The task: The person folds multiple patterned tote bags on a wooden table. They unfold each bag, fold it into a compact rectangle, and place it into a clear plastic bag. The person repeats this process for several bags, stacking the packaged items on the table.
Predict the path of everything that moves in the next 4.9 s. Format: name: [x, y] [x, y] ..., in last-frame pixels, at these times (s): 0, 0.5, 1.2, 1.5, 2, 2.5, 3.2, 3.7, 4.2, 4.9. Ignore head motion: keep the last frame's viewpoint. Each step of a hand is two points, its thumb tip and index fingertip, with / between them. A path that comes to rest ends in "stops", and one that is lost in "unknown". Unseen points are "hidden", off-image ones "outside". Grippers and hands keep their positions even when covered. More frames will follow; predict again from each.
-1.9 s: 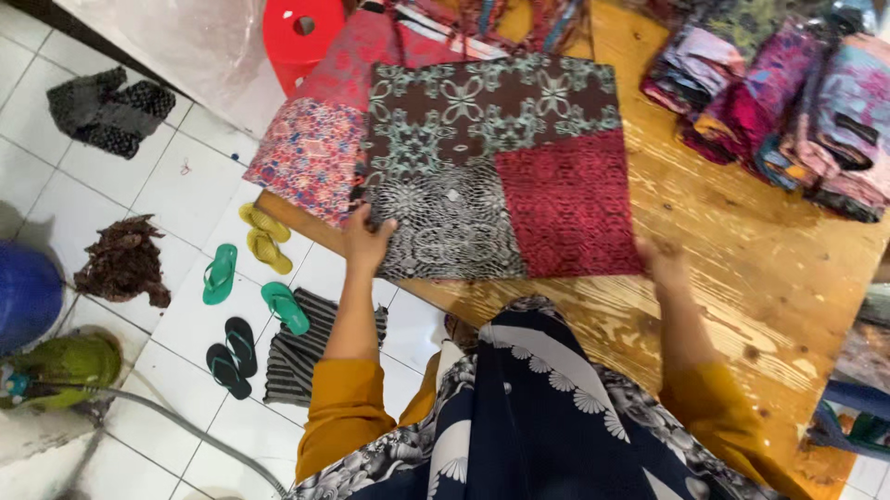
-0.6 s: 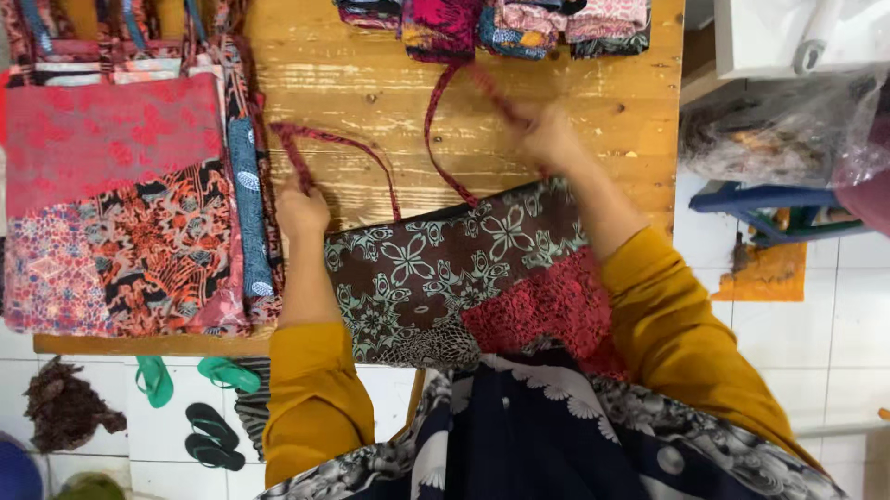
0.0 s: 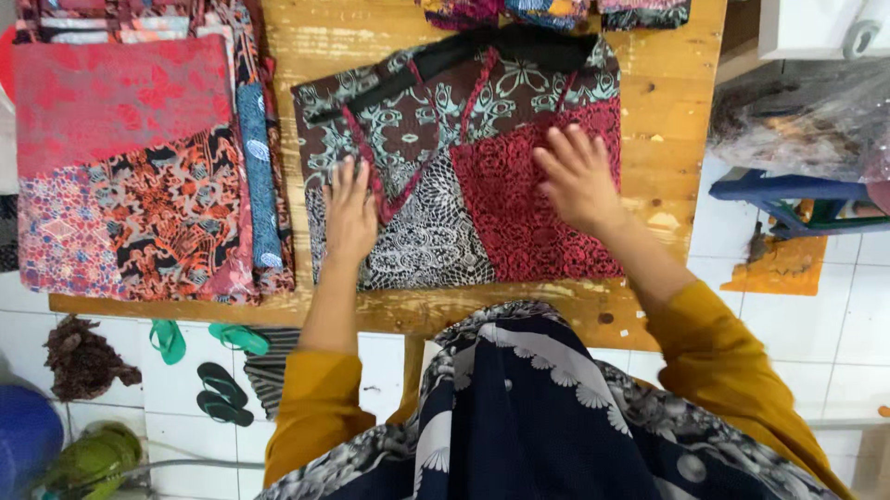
brown, crimson and black-and-white patchwork tote bag: [462, 164] [480, 238] [473, 226] [481, 225] [476, 222] [475, 225] [486, 227] [484, 216] [477, 208] [475, 215]
left hand: [364, 190]/[356, 159] [362, 250]/[346, 237] [338, 160]/[303, 138] [343, 86]/[316, 75] [342, 146]/[361, 135] [343, 150]/[349, 136] [349, 192]/[351, 159] [400, 241]/[395, 207] [408, 247]/[363, 215] [400, 251]/[346, 226]
right hand: [546, 193]/[534, 156] [572, 261]/[570, 236] [526, 239]/[520, 206] [526, 240]/[520, 209] [528, 241]/[524, 208] [528, 240]/[522, 208] [530, 243]/[532, 205] [523, 263]/[510, 233] [523, 277]/[495, 252] [513, 269]/[501, 241]

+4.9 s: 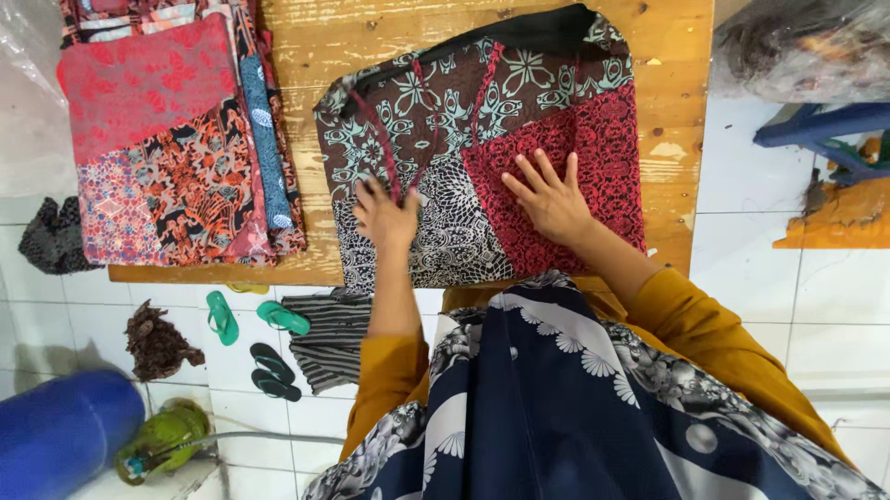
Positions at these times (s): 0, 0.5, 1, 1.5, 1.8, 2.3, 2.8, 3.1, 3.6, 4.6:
brown, crimson and black-and-white patchwork tote bag: [477, 156] [491, 168] [483, 157] [471, 164] [475, 167] [470, 148] [475, 129] [470, 122] [484, 125] [479, 114]
left hand: [408, 200]/[356, 181] [338, 116]/[327, 107] [409, 182]/[406, 151] [414, 248]/[402, 218] [431, 230]/[421, 198] [384, 205]/[410, 211] [407, 180]/[391, 142] [467, 124]/[467, 126] [443, 136]/[441, 123] [394, 166]/[384, 141]
right hand: [519, 206]/[504, 178] [432, 218]/[411, 190] [468, 225]/[446, 190] [622, 270]/[600, 243] [623, 252]/[607, 234] [589, 53]/[584, 62] [584, 104]/[589, 80] [589, 60]/[576, 54] [575, 11]/[582, 7] [575, 21]/[586, 1]

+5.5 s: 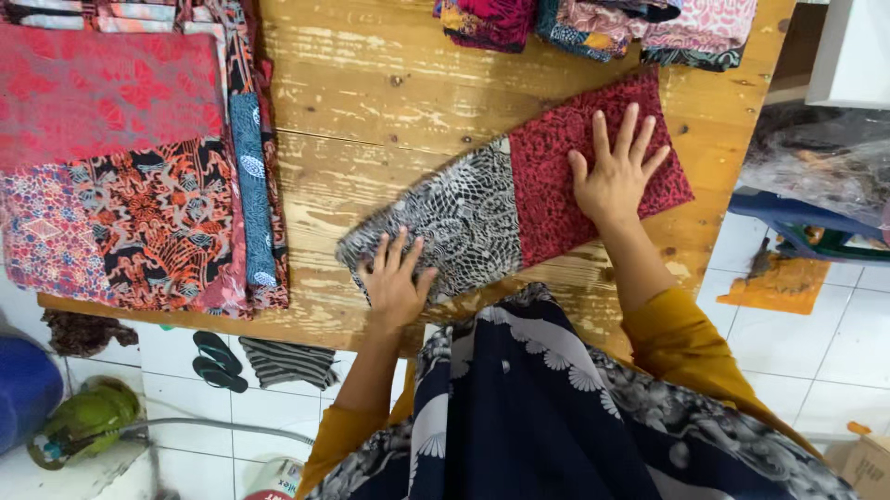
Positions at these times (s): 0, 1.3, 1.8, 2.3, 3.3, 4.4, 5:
brown, crimson and black-and-white patchwork tote bag: [515, 197] [410, 220] [392, 186] [364, 182] [383, 195] [418, 192] [423, 189]
left hand: [431, 256]/[413, 226] [362, 325]/[352, 321] [383, 300]/[374, 300] [384, 321]/[359, 307] [394, 310]/[384, 302] [397, 277]/[394, 282] [404, 277]/[392, 274]
right hand: [572, 149]/[599, 109] [409, 90]/[388, 56] [391, 234]/[378, 198] [347, 154]/[337, 114] [482, 312]/[453, 291] [481, 247]/[491, 229] [477, 299]/[461, 260]

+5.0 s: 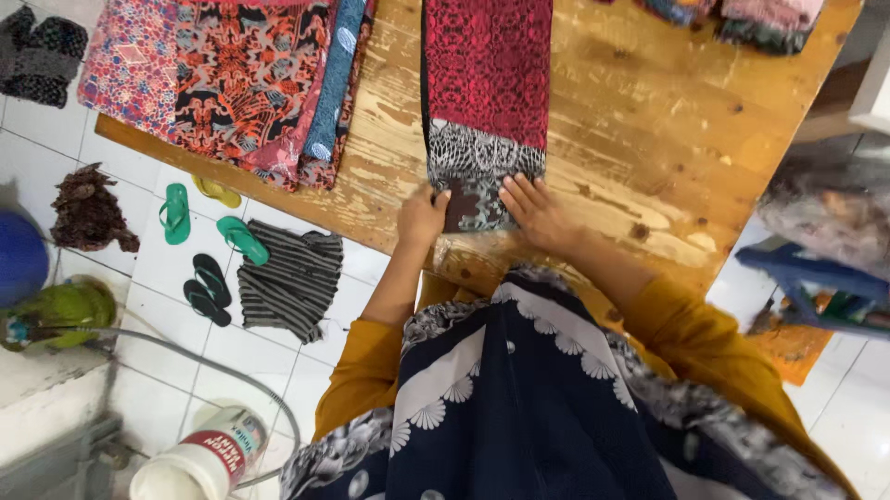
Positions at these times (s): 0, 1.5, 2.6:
brown, crimson and black-and-white patchwork tote bag: [487, 111] [473, 97] [484, 114]
left hand: [444, 195]/[432, 192] [450, 177]/[446, 133] [470, 167]/[496, 86]
right hand: [507, 235]/[501, 193] [502, 180]/[501, 141] [514, 55]/[506, 35]

